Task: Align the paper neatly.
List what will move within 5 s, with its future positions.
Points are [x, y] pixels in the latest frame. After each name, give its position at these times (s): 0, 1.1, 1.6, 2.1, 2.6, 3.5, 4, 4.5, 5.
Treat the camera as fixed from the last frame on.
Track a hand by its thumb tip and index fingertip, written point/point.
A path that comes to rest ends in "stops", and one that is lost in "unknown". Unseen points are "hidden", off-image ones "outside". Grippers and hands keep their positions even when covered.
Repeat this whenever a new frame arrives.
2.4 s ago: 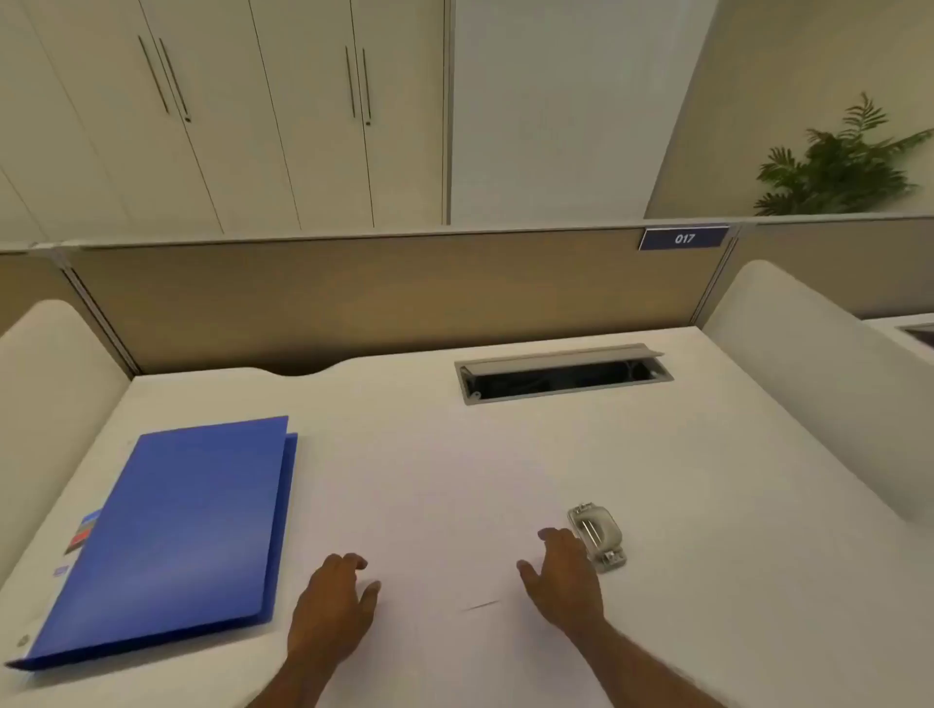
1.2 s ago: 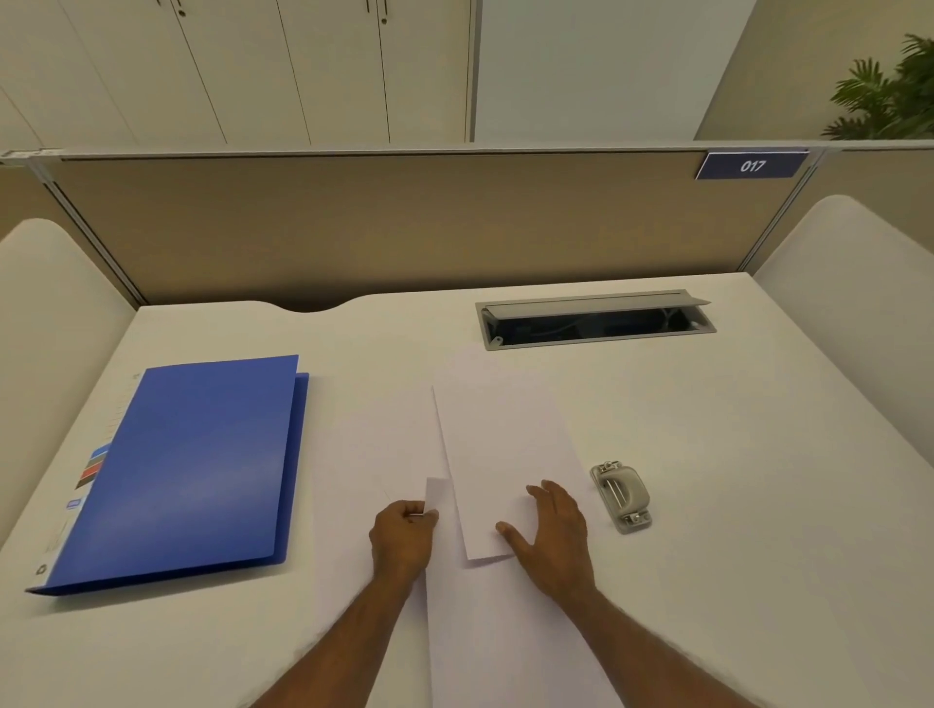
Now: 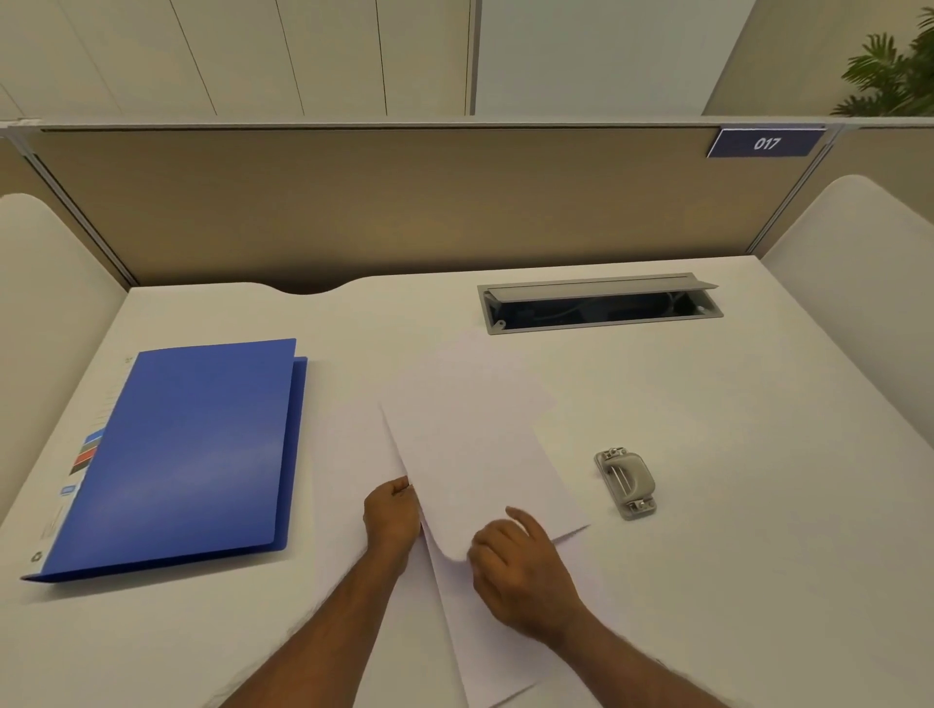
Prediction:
white paper sheets: [479, 474] [484, 459] [508, 398] [511, 420] [560, 479] [567, 500] [576, 505] [554, 499] [516, 487]
left hand: [412, 490]/[427, 492] [416, 443]/[417, 424] [440, 419]/[428, 387] [443, 449]/[439, 426] [441, 503]/[408, 440] [437, 502]/[412, 457] [412, 488]/[407, 481] [427, 469]/[420, 471] [518, 534]/[508, 534]
right hand: [480, 554]/[480, 561] [538, 471]/[535, 461] [560, 426]/[565, 403] [559, 454]/[560, 439] [610, 506]/[613, 481] [620, 529]/[622, 505] [623, 539]/[627, 523] [595, 532]/[599, 517] [554, 496]/[543, 495]

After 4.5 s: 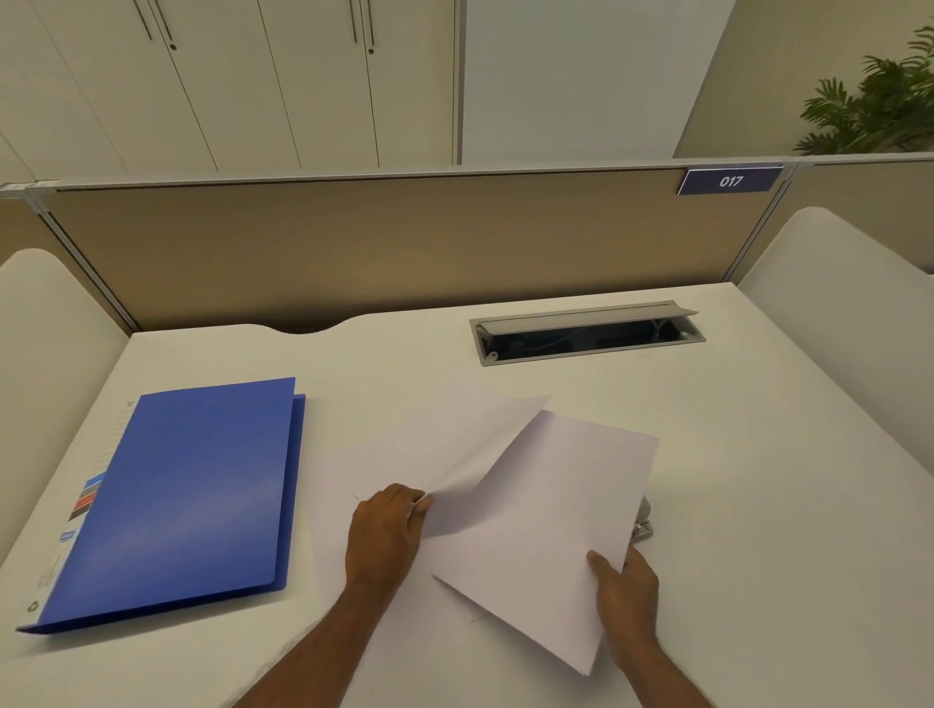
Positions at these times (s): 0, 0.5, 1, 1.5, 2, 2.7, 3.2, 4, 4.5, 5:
white paper sheets: [552, 526] [514, 515] [503, 517] [517, 503] [517, 505] [519, 509] [489, 506] [460, 472] [479, 466] [484, 462]
left hand: [426, 500]/[419, 503] [518, 561]/[509, 563] [435, 531]/[414, 523] [376, 529]/[304, 554] [381, 530]/[325, 527] [376, 527]/[311, 504] [342, 491]/[343, 481] [406, 464]/[400, 441] [421, 471]/[399, 435] [433, 497]/[415, 464]
right hand: [595, 558]/[597, 542] [552, 523]/[542, 522] [540, 531]/[547, 519] [560, 518]/[563, 496] [560, 521]/[563, 499] [562, 524]/[565, 499] [544, 518]/[543, 498] [510, 502]/[514, 475] [519, 479]/[532, 451] [532, 479]/[537, 454]

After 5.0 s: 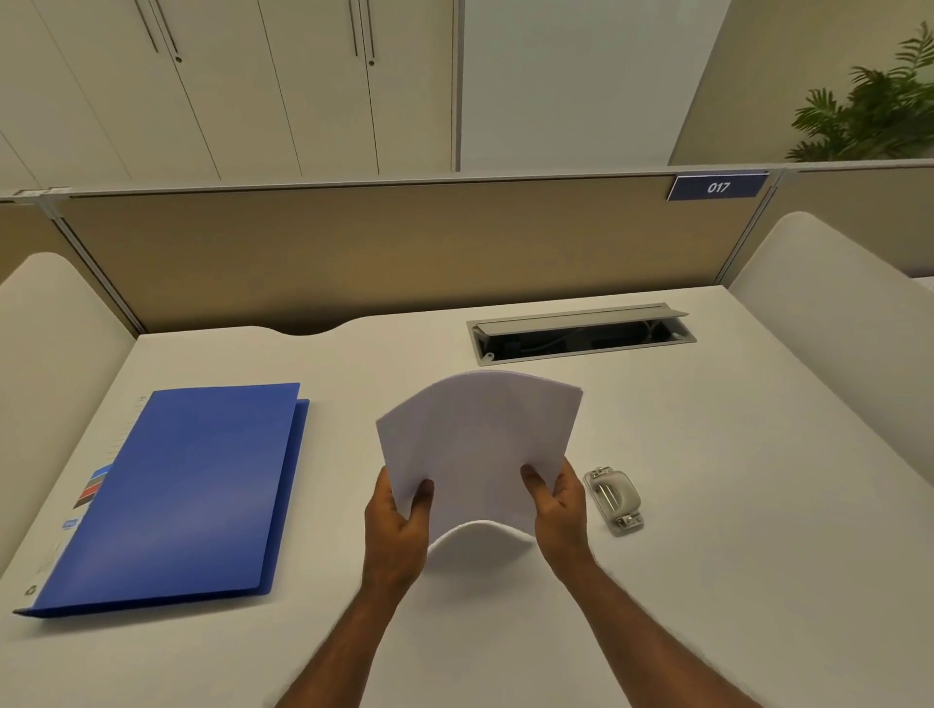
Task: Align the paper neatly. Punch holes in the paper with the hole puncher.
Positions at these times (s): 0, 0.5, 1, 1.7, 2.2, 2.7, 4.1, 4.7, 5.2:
white paper sheets: [479, 453] [481, 516] [491, 535] [511, 525] [522, 520] [533, 518] stops
grey metal hole puncher: [614, 499] [614, 499] [614, 499] [601, 504] [599, 505] [592, 508] stops
left hand: [429, 486]/[412, 455] [438, 510]/[433, 495] [443, 525]/[434, 511] [470, 511]/[457, 500] [480, 509]/[470, 499] [489, 509]/[480, 498] [493, 515]/[483, 502] stops
right hand: [525, 469]/[530, 445] [527, 500]/[524, 492] [553, 504]/[548, 513] [611, 507]/[609, 500] [608, 508]/[607, 501] [600, 511]/[598, 505] [595, 494]/[617, 514] [593, 495]/[629, 519] [593, 501]/[626, 514]

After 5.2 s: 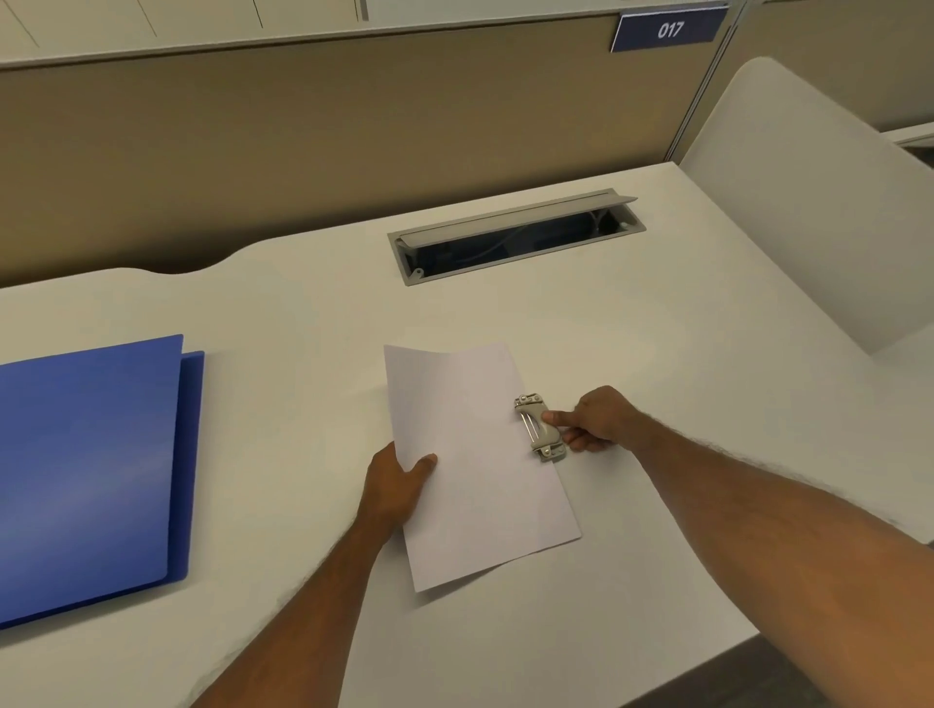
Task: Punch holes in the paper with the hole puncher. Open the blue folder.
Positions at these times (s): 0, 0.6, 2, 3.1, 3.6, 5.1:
white paper sheets: [476, 461] [458, 467] [449, 463] [435, 463] stops
blue ring folder: [79, 473] [79, 473] [79, 473] [79, 473] [79, 473] [211, 496]
left hand: [432, 454]/[422, 440] [414, 460]/[402, 446] [381, 518]/[390, 523] [302, 525]/[302, 513] [53, 519]/outside [165, 595]/[31, 588]
right hand: [540, 421]/[575, 430] [541, 426]/[584, 430] [471, 515]/[484, 494] [501, 517]/[521, 508] [245, 529]/[275, 501] [288, 534]/[293, 520]

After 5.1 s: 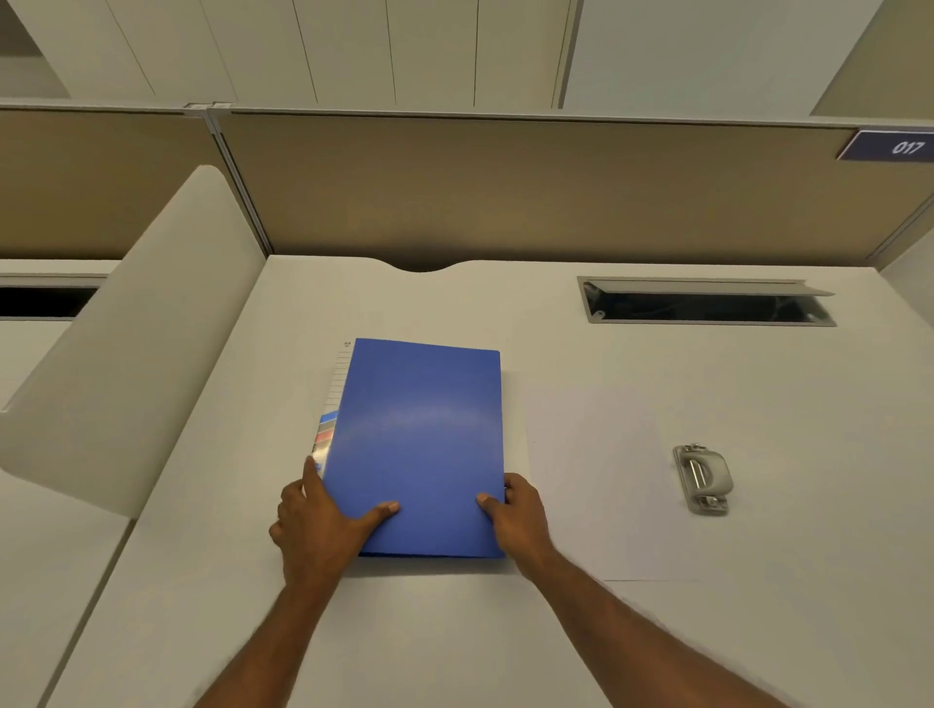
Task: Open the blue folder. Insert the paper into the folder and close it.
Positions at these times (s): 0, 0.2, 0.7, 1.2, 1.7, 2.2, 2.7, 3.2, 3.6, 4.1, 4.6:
blue ring folder: [414, 445] [417, 459] [420, 456] [347, 462] [322, 465] stops
left hand: [396, 503]/[309, 464] [401, 514]/[315, 478] [395, 562]/[340, 482] [243, 532]/[272, 517] [244, 551]/[223, 577] [322, 473]/[336, 481] [331, 469]/[337, 477] [319, 470]/[331, 482] [318, 468]/[308, 465] [522, 499]/[515, 459] [556, 540]/[542, 477]
right hand: [481, 492]/[485, 483] [484, 503]/[490, 493] [537, 486]/[505, 485] [462, 549]/[470, 504] [459, 551]/[467, 506] [386, 515]/[395, 493] [350, 480]/[345, 478] [359, 494]/[351, 481] [401, 473]/[394, 464] [645, 499]/[646, 491] [646, 515]/[684, 511]

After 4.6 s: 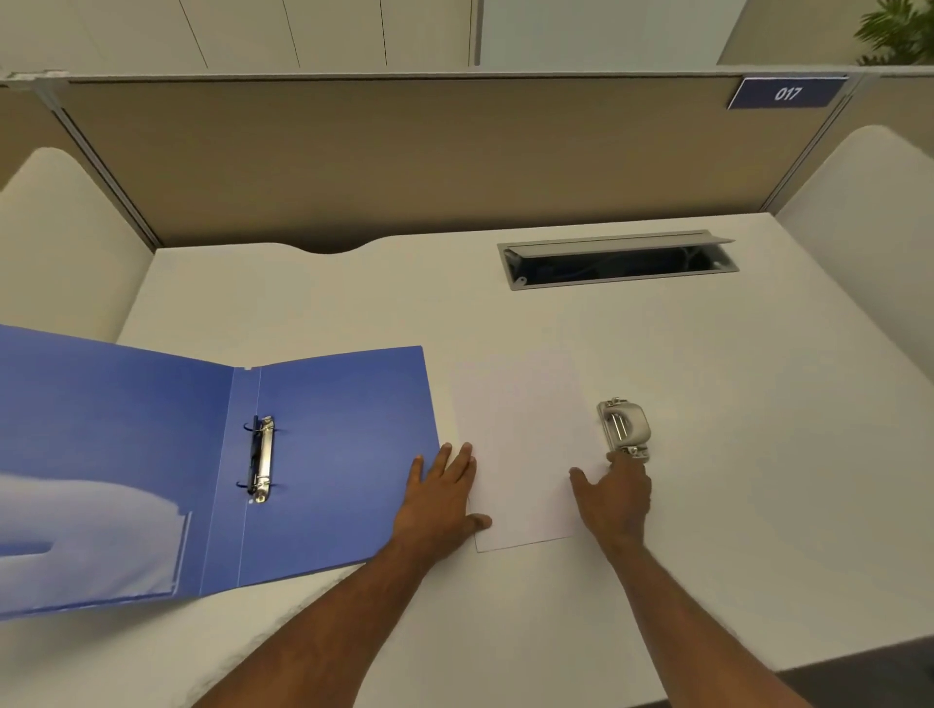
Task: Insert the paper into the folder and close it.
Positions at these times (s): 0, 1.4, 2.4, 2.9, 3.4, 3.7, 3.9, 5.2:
white paper sheets: [525, 445] [534, 446] [489, 415] [389, 421] [333, 437] [329, 438] [326, 438] [329, 449]
left hand: [488, 510]/[471, 450] [487, 510]/[472, 450] [422, 442]/[425, 469] [321, 448]/[324, 464] [246, 460]/[240, 461] [265, 436]/[254, 411] [262, 435]/[252, 414] [259, 466]/[254, 480]
right hand: [573, 472]/[608, 463] [555, 457]/[578, 463] [540, 444]/[541, 421] [436, 422]/[440, 405] [375, 429]/[381, 413] [367, 429]/[374, 410] [364, 429]/[372, 412] [375, 433]/[380, 414]

